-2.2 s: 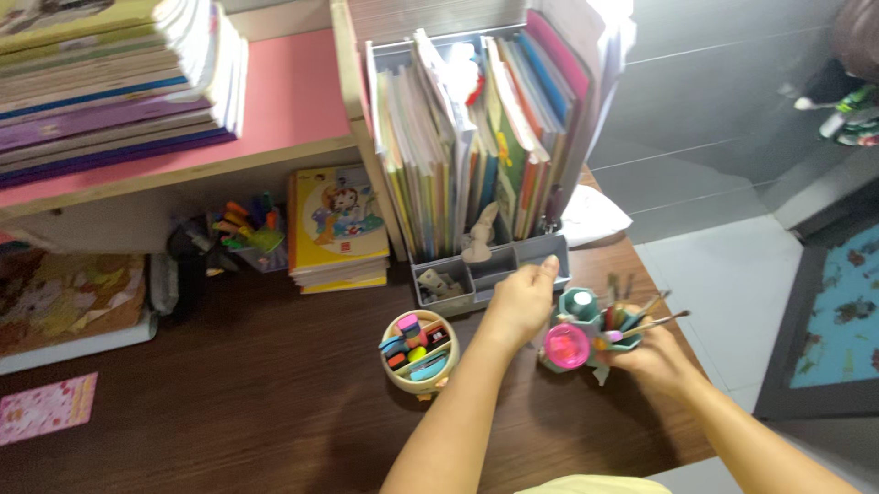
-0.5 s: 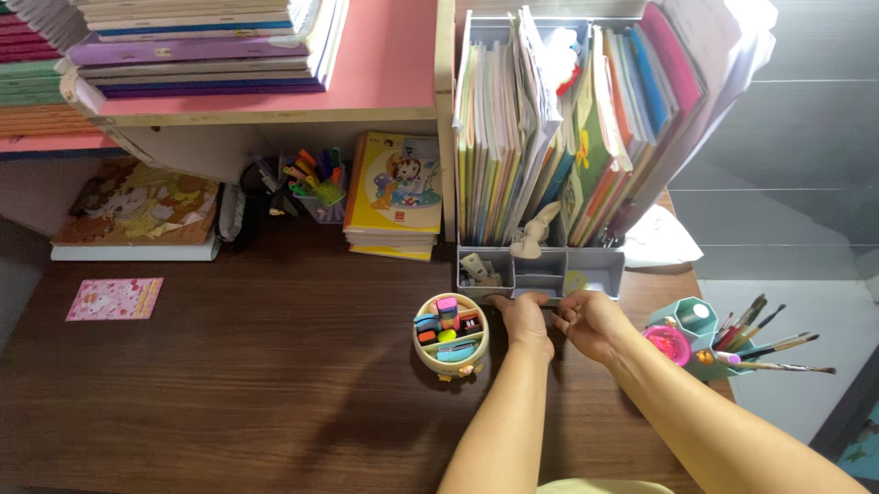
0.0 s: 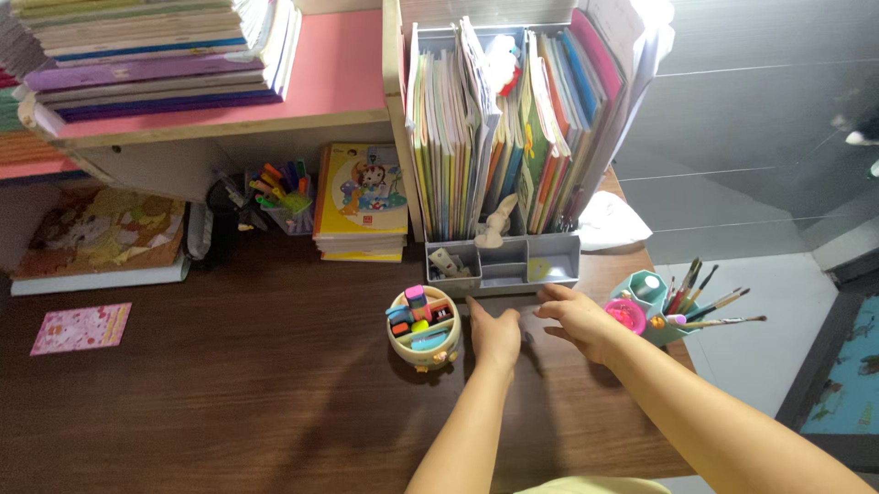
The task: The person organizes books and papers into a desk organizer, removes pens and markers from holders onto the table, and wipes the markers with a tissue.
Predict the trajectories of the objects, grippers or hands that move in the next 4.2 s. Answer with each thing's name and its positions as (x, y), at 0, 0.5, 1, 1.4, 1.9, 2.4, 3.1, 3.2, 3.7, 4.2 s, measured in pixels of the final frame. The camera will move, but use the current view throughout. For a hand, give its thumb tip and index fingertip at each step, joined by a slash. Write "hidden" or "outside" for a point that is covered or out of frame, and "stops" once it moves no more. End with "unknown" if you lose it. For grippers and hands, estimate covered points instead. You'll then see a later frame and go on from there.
round cream pen holder: (422, 328) (422, 328) (449, 328) (554, 348) (574, 327) (564, 328) stops
white tissue: (613, 222) (613, 222) (613, 222) (613, 222) (613, 222) (613, 222) (625, 215) (626, 210) (697, 206) (739, 254)
left hand: (513, 314)/(465, 298) (396, 356)/(366, 355) (441, 341)/(413, 297) (539, 361)/(524, 305) (558, 327)/(550, 282) (653, 280)/(645, 226) (669, 228)/(654, 224) (666, 226)/(653, 226) (685, 223)/(649, 199) (711, 210)/(715, 211)
right hand: (542, 310)/(541, 287) (475, 336)/(467, 319) (468, 327)/(464, 296) (571, 357)/(573, 327) (588, 338)/(600, 317) (725, 231)/(714, 211) (652, 253)/(636, 249) (635, 255)/(622, 252) (704, 183)/(694, 176) (765, 188)/(732, 177)

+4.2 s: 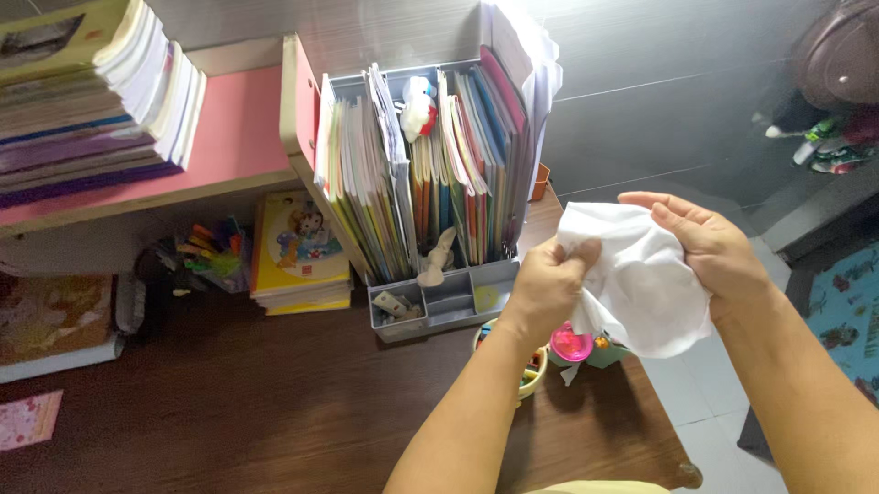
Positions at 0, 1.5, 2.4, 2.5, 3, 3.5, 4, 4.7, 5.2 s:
white tissue: (636, 279) (551, 324) (489, 357) (494, 378) (441, 431) (258, 379) (254, 353) (239, 380) (308, 445)
pink highlighter: hidden (540, 331) (473, 406) (478, 417) hidden hidden hidden (539, 386) (539, 386)
black round pen cup: (150, 272) (150, 272) (150, 272) (150, 272) (150, 272) (150, 272) (143, 272) (164, 308) (222, 357)
purple square mesh pen holder: (222, 268) (222, 268) (222, 268) (222, 268) (222, 268) (222, 268) (201, 266) (201, 311) (288, 370)
bunch of colored markers: (210, 243) (210, 243) (210, 243) (210, 243) (210, 243) (210, 243) (184, 238) (177, 284) (272, 352)
bunch of gray and white pens: hidden hidden hidden hidden hidden (109, 269) (102, 259) (118, 290) (185, 353)
translucent green ruler: hidden hidden hidden hidden hidden (168, 273) (204, 252) (195, 295) (283, 366)
left hand: (602, 240)/(610, 237) (522, 343)/(522, 332) (462, 378)/(447, 362) (469, 376)/(451, 370) (370, 379)/(361, 361) (182, 347)/(166, 326) (162, 322)/(153, 288) (172, 335)/(179, 317) (227, 421)/(233, 397)
right hand: (650, 212)/(622, 200) (526, 370)/(534, 353) (522, 350)/(538, 339) (517, 367)/(531, 348) (401, 387)/(417, 394) (210, 331)/(191, 295) (206, 303)/(189, 271) (207, 341)/(184, 317) (299, 417)/(275, 388)

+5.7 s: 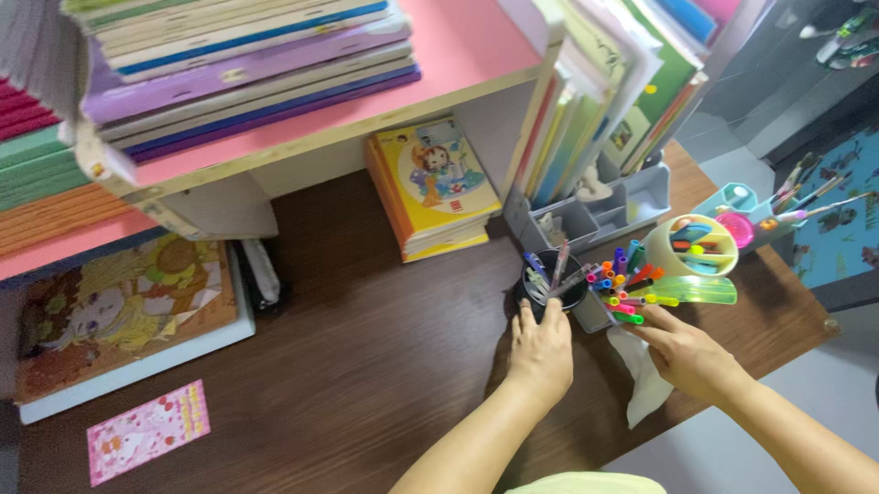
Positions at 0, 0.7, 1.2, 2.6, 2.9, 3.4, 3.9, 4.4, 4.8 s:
white tissue: (643, 377) (690, 358) (675, 375) (603, 337) (630, 336) (717, 315) (542, 365) (473, 420) (489, 425)
black round pen cup: (552, 281) (581, 274) (570, 272) (401, 322) (377, 328) (328, 358) (306, 391) (322, 344) (348, 305)
purple square mesh pen holder: (600, 305) (637, 293) (622, 290) (528, 302) (557, 304) (640, 286) (474, 345) (402, 389) (398, 392)
bunch of colored markers: (622, 287) (656, 274) (641, 271) (493, 310) (504, 308) (522, 311) stops
bunch of gray and white pens: (552, 272) (590, 265) (578, 265) hidden (451, 315) (424, 319) stops
translucent green ruler: (691, 290) (742, 275) (724, 270) (456, 293) (451, 290) (444, 290) stops
left hand: (559, 344)/(556, 314) (595, 310)/(576, 288) (591, 302)/(565, 291) (444, 335)/(440, 280) (421, 355)/(419, 297) (388, 370)/(372, 300) (339, 391)/(271, 390) (346, 360)/(319, 360) (370, 331)/(337, 300)
right hand: (653, 349)/(621, 322) (686, 325)/(669, 317) (651, 327)/(667, 307) (548, 311)/(515, 266) (566, 306)/(554, 275) (663, 296)/(651, 273) (499, 347)/(464, 299) (434, 404)/(412, 334) (454, 402)/(441, 339)

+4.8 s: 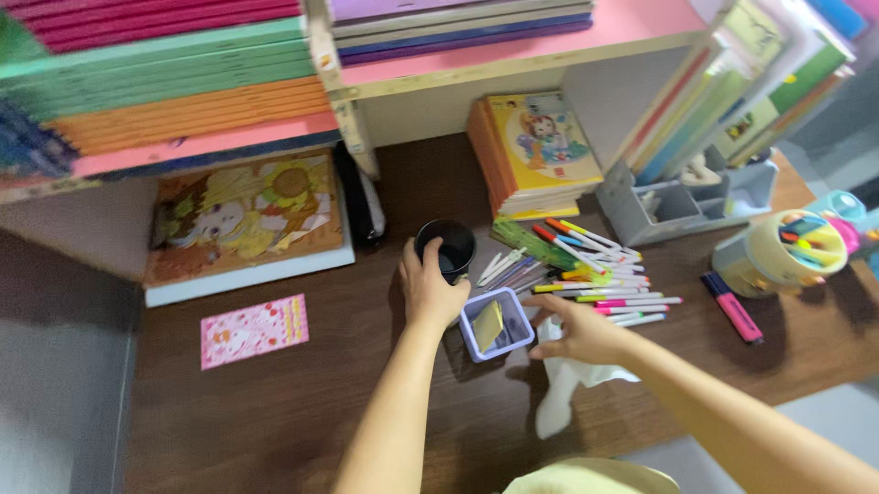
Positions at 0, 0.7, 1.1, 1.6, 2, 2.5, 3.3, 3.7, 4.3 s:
white tissue: (567, 380) (667, 336) (674, 364) (694, 322) (664, 234) (615, 208) (582, 240) (569, 233) (591, 228)
white marker with blue cap: hidden hidden hidden hidden hidden (614, 189) (568, 178) (545, 178) (569, 159)
left hand: (466, 275)/(440, 241) (616, 341)/(604, 316) (603, 317)/(584, 305) (610, 316)/(604, 316) (628, 244)/(626, 228) (589, 187)/(576, 190) (568, 173)/(570, 179) (540, 169)/(546, 174) (568, 168)/(574, 171)
right hand: (537, 353)/(528, 296) (682, 294)/(687, 269) (689, 343)/(690, 323) (705, 307)/(712, 303) (685, 229)/(668, 204) (626, 213)/(645, 201) (568, 208)/(579, 210) (561, 216)/(567, 215) (583, 198)/(582, 188)

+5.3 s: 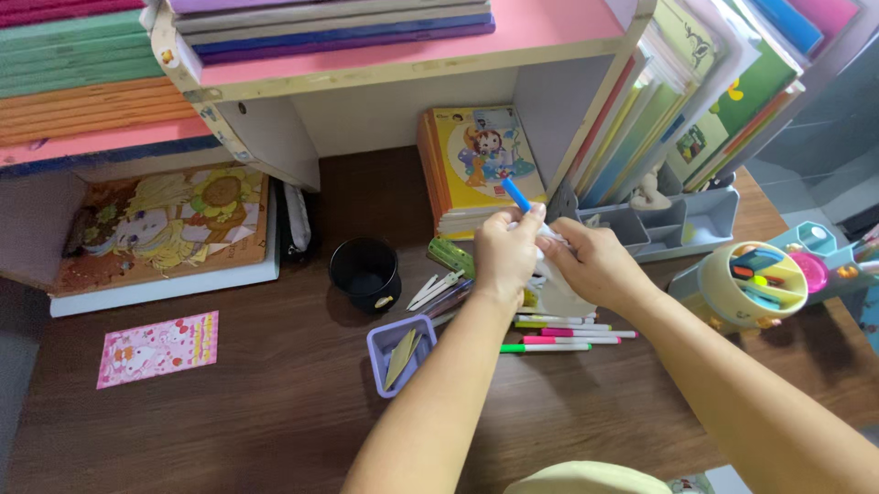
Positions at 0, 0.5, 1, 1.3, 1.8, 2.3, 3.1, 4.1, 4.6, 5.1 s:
white tissue: (560, 281) (500, 270) (483, 254) (490, 251) (510, 248) (584, 296) (616, 324) (604, 270) (617, 287) (568, 314)
white marker with blue cap: (529, 209) (482, 192) (462, 175) (470, 170) (498, 159) (553, 215) (573, 232) (593, 209) (568, 220) (441, 205)
left hand: (540, 206)/(545, 219) (490, 194)/(498, 194) (469, 176)/(479, 182) (478, 171)/(488, 180) (504, 165)/(508, 163) (557, 207)/(563, 205) (585, 236)/(593, 241) (583, 242)/(582, 236) (581, 221)/(569, 224) (453, 216)/(448, 218)
right hand: (544, 243)/(555, 247) (483, 222)/(483, 216) (467, 206)/(472, 203) (476, 200)/(475, 196) (500, 189)/(488, 183) (570, 257)/(578, 272) (605, 285)/(595, 293) (623, 244)/(598, 251) (611, 257)/(595, 262) (564, 295)/(546, 279)

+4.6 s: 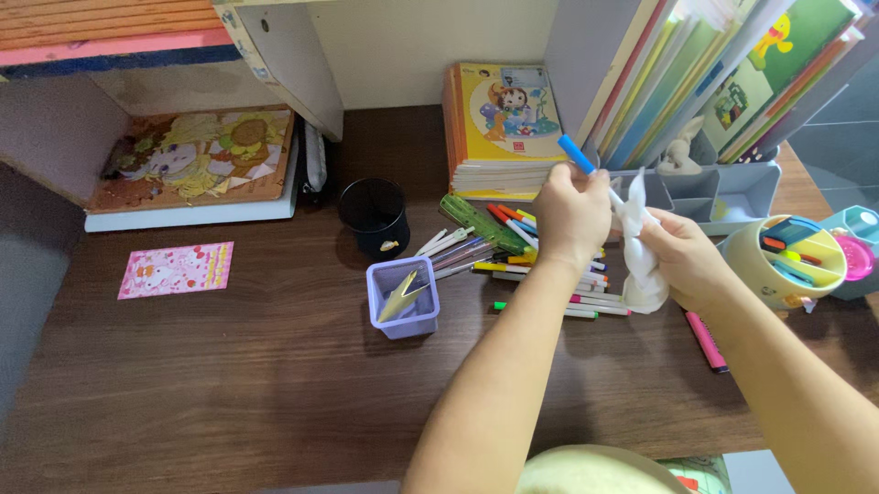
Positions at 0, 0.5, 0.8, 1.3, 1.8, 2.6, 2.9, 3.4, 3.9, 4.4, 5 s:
white tissue: (639, 251) (579, 278) (515, 349) (596, 347) (746, 346) (737, 338) (750, 340) (744, 338) (747, 317) (598, 304) hidden
purple square mesh pen holder: (402, 296) (402, 296) (402, 296) (514, 288) (701, 250) (685, 246) (703, 267) (698, 248) (672, 247) stops
white marker with blue cap: (591, 170) (447, 130) (369, 229) (482, 205) (644, 235) (637, 183) (742, 167) (692, 212) (660, 215) stops
left hand: (604, 169)/(591, 174) (458, 145)/(455, 151) (381, 247)/(361, 238) (483, 219)/(475, 224) (654, 245)/(644, 253) (652, 181)/(650, 183) (752, 182)/(754, 160) (700, 219)/(701, 195) (642, 202)/(642, 175) (494, 273)/(506, 254) (499, 270)/(504, 257)
right hand: (636, 217)/(617, 222) (578, 256)/(560, 238) (461, 323)/(432, 286) (552, 324)/(545, 305) (707, 287)/(716, 282) (692, 281)/(701, 259) (700, 282)/(706, 266) (703, 278)/(699, 258) (693, 252)/(696, 231) (532, 266)/(533, 238) (537, 273)/(543, 259)

